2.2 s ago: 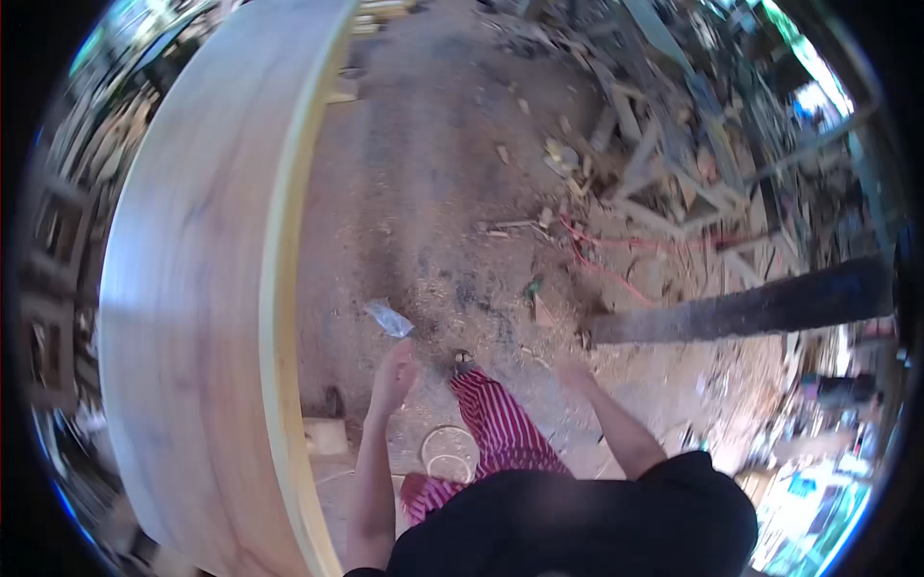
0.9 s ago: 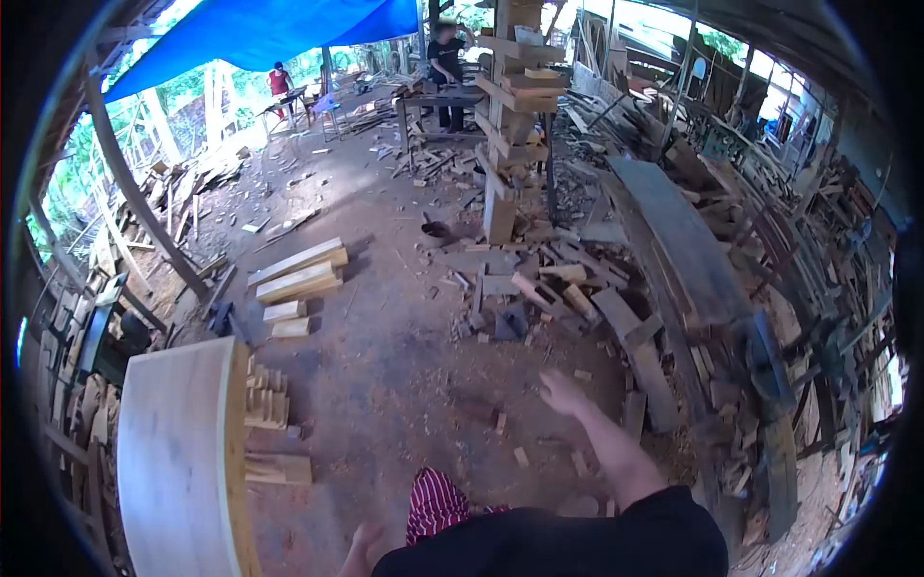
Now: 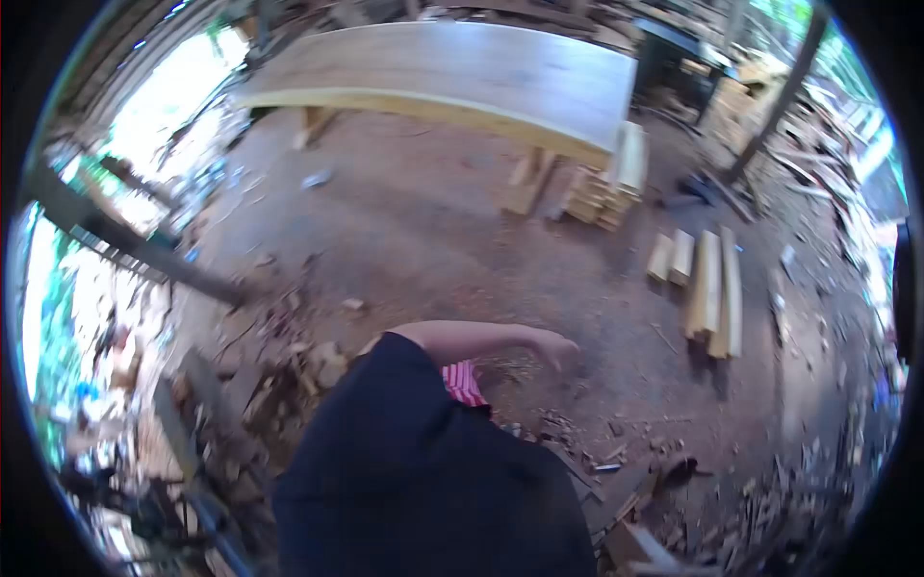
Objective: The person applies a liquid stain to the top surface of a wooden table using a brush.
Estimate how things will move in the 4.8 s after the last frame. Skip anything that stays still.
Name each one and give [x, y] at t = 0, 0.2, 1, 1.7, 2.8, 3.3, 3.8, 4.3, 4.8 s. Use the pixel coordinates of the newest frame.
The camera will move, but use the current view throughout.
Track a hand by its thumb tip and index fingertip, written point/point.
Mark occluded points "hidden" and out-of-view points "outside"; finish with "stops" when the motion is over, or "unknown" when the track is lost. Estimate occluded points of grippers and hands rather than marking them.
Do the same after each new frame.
white plastic stain container: hidden hidden [431, 195] [328, 121] [277, 94] [264, 80] [237, 89] [220, 104] [223, 100]
wooden-handled paintbrush: hidden hidden [436, 182] [334, 115] [288, 70] [269, 74] [239, 83] [235, 87] [247, 78]
left hand: [556, 372]/[575, 348] [556, 408]/[579, 384] [415, 208]/[420, 192] [321, 120]/[323, 120] [273, 91]/[272, 98] [259, 79]/[260, 84] [235, 88]/[235, 92] [218, 101]/[218, 108] [219, 98]/[223, 102]
right hand: [684, 236]/[691, 229] [677, 283]/[685, 275] [407, 222]/[407, 217] [332, 114]/[335, 115] [292, 65]/[292, 68] [269, 74]/[269, 74] [240, 82]/[240, 82] [236, 86]/[237, 86] [247, 77]/[249, 77]

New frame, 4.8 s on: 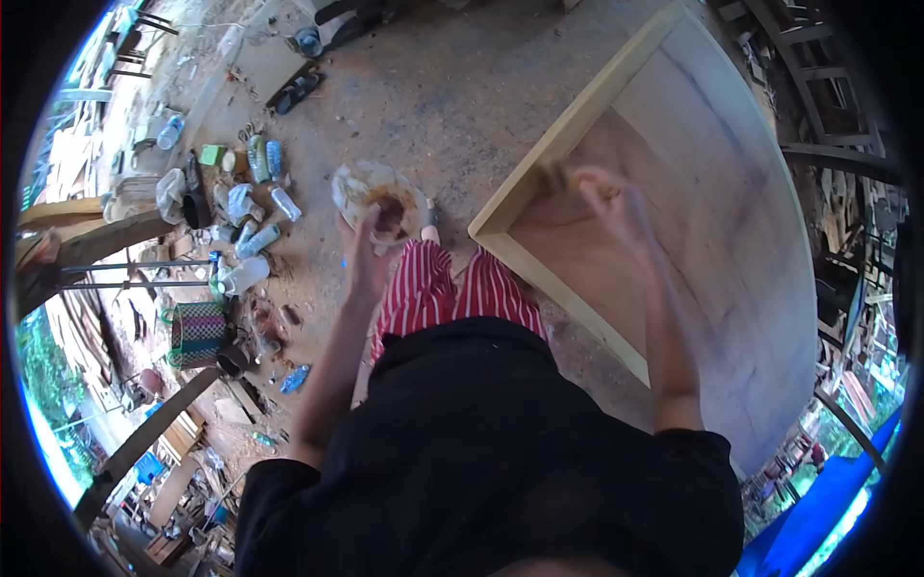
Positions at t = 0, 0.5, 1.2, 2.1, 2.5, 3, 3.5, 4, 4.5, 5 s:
white plastic stain container: [381, 206] [363, 169] [437, 197] [431, 290] [442, 345] [484, 382] [514, 383] [553, 374] [544, 380] [539, 387]
wooden-handled paintbrush: [569, 177] [584, 151] [632, 107] [568, 221] [539, 268] [541, 255] [630, 341] [629, 369] [662, 219] [643, 131]
left hand: [367, 209]/[370, 199] [348, 171]/[355, 169] [429, 202]/[418, 194] [421, 303]/[424, 288] [433, 361]/[438, 337] [475, 400]/[478, 371] [504, 398]/[505, 373] [559, 388]/[520, 368] [554, 394]/[513, 379] [545, 397]/[511, 386]
right hand: [583, 190]/[580, 180] [601, 163]/[597, 152] [637, 118]/[634, 108] [583, 227]/[575, 214] [566, 269]/[549, 267] [554, 263]/[538, 259] [639, 342]/[627, 341] [639, 372]/[628, 366] [655, 225]/[651, 216] [643, 131]/[639, 124]

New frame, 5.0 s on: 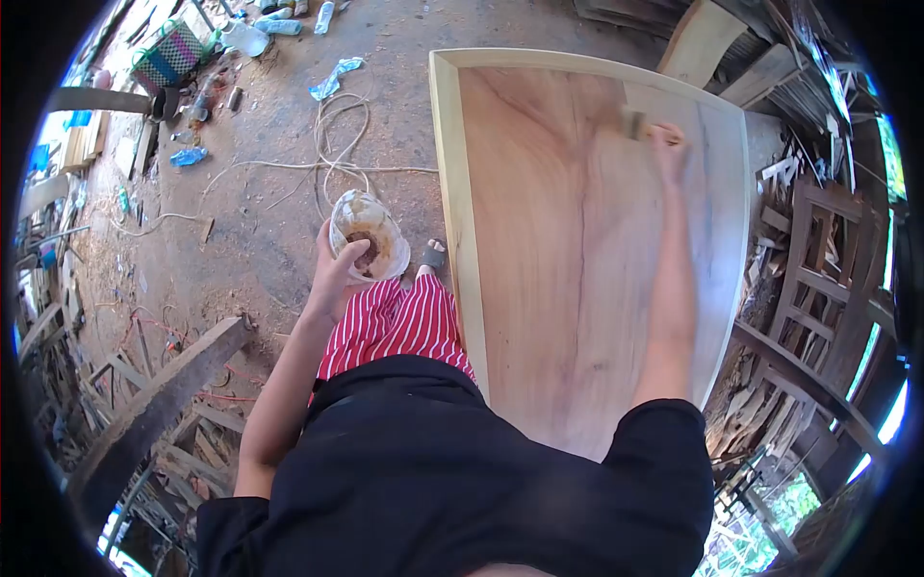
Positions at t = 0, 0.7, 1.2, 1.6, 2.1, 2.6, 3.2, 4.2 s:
white plastic stain container: [368, 237] [354, 245] [337, 272] [327, 285] [299, 305] [288, 291] [288, 284] [350, 328]
wooden-handled paintbrush: [648, 130] [512, 112] [455, 142] [419, 158] [419, 181] [411, 152] [458, 199] [498, 398]
left hand: [365, 243]/[342, 219] [349, 248]/[335, 231] [330, 279]/[316, 258] [318, 293]/[307, 273] [286, 311]/[287, 298] [277, 296]/[279, 279] [273, 289]/[281, 270] [336, 330]/[347, 311]
right hand: [649, 126]/[649, 124] [513, 116]/[508, 104] [456, 145]/[448, 135] [405, 145]/[412, 139] [410, 182]/[411, 179] [410, 156]/[413, 155] [461, 222]/[462, 208] [510, 391]/[501, 379]

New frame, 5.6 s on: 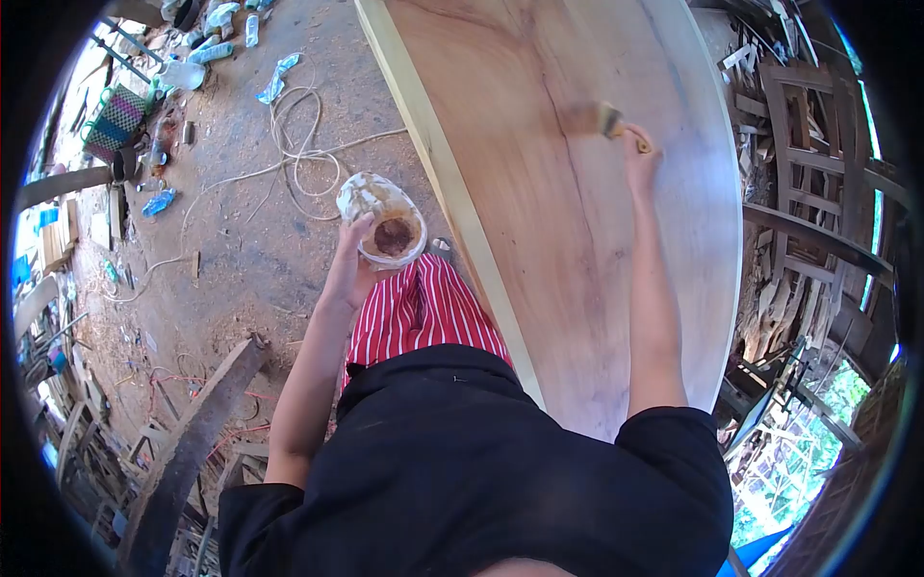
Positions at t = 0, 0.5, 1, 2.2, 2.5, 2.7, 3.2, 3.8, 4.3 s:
white plastic stain container: [383, 221] [387, 200] [369, 187] [361, 215] [400, 247] [404, 270] [405, 331] [410, 354] [388, 375]
wooden-handled paintbrush: [622, 128] [571, 114] [619, 179] [589, 253] [599, 346] [557, 242] [563, 363] [494, 276] [451, 174]
left hand: [366, 217]/[378, 210] [369, 193]/[382, 193] [348, 177]/[366, 181] [346, 210]/[355, 209] [387, 245]/[393, 234] [392, 273]/[396, 257] [395, 340]/[397, 314] [402, 367]/[392, 340] [379, 388]/[371, 357]
right hand: [618, 128]/[617, 127] [579, 115]/[575, 113] [627, 174]/[624, 179] [609, 253]/[600, 251] [599, 340]/[604, 342] [564, 253]/[558, 241] [573, 358]/[564, 349] [513, 290]/[501, 280] [467, 189]/[462, 175]

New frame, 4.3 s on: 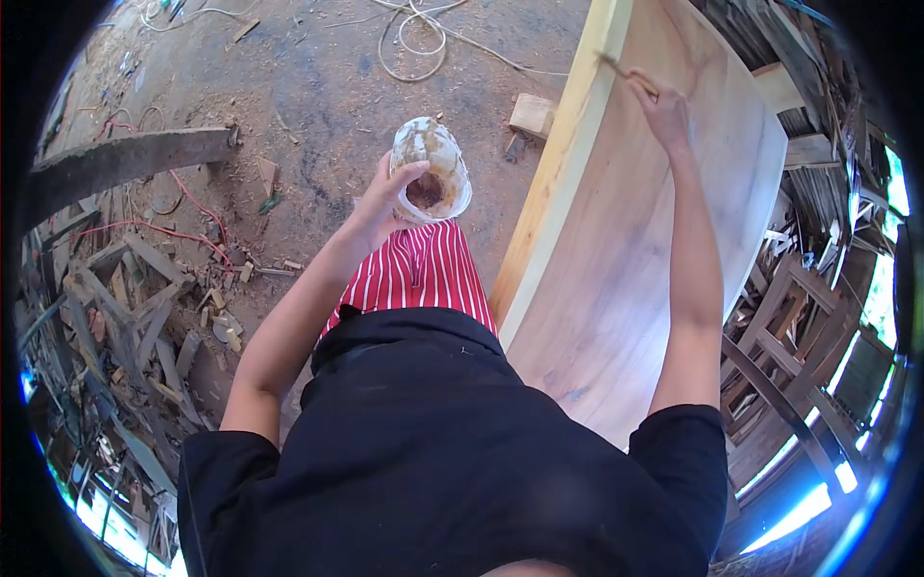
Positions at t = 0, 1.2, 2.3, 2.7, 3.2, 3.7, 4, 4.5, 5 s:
white plastic stain container: [430, 170] [393, 178] [397, 170] [389, 178] [373, 184] [367, 198] [367, 202] [383, 204] [415, 210]
wooden-handled paintbrush: [625, 75] [525, 118] [530, 117] [505, 257] [474, 313] [485, 260] [479, 271] [498, 326] [567, 252]
left hand: [428, 163]/[415, 151] [391, 176]/[369, 167] [389, 165]/[376, 157] [382, 175]/[374, 163] [362, 180]/[358, 169] [356, 195]/[351, 182] [356, 197]/[353, 185] [374, 200]/[368, 185] [410, 206]/[398, 190]
right hand: [629, 92]/[628, 84] [521, 135]/[531, 136] [532, 123]/[541, 125] [497, 256]/[510, 256] [472, 304]/[481, 305] [486, 265]/[489, 260] [476, 273]/[478, 274] [499, 320]/[504, 316] [576, 273]/[574, 258]

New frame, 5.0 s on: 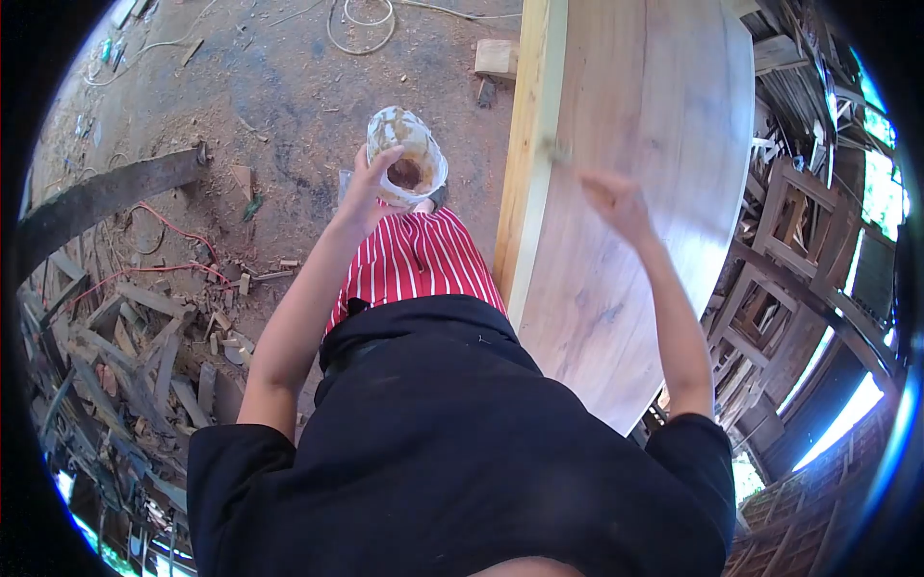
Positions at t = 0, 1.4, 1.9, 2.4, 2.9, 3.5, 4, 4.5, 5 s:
white plastic stain container: [406, 156] [454, 176] [439, 223] [402, 266] [398, 297] [362, 307] [364, 304] [369, 308] [417, 304]
wooden-handled paintbrush: [577, 169] [570, 200] [569, 207] [551, 277] [511, 368] [474, 317] [475, 261] [481, 225] [463, 344]
left hand: [401, 149]/[382, 143] [461, 176]/[423, 159] [438, 229]/[414, 201] [397, 270]/[383, 244] [391, 302]/[383, 274] [352, 314]/[346, 288] [354, 313]/[345, 291] [360, 316]/[351, 292] [416, 314]/[393, 278]
right hand: [592, 190]/[586, 175] [589, 221]/[580, 212] [578, 232]/[575, 217] [560, 296]/[558, 282] [510, 372]/[515, 367] [456, 305]/[475, 299] [462, 263]/[474, 255] [469, 238]/[483, 234] [465, 351]/[467, 341]

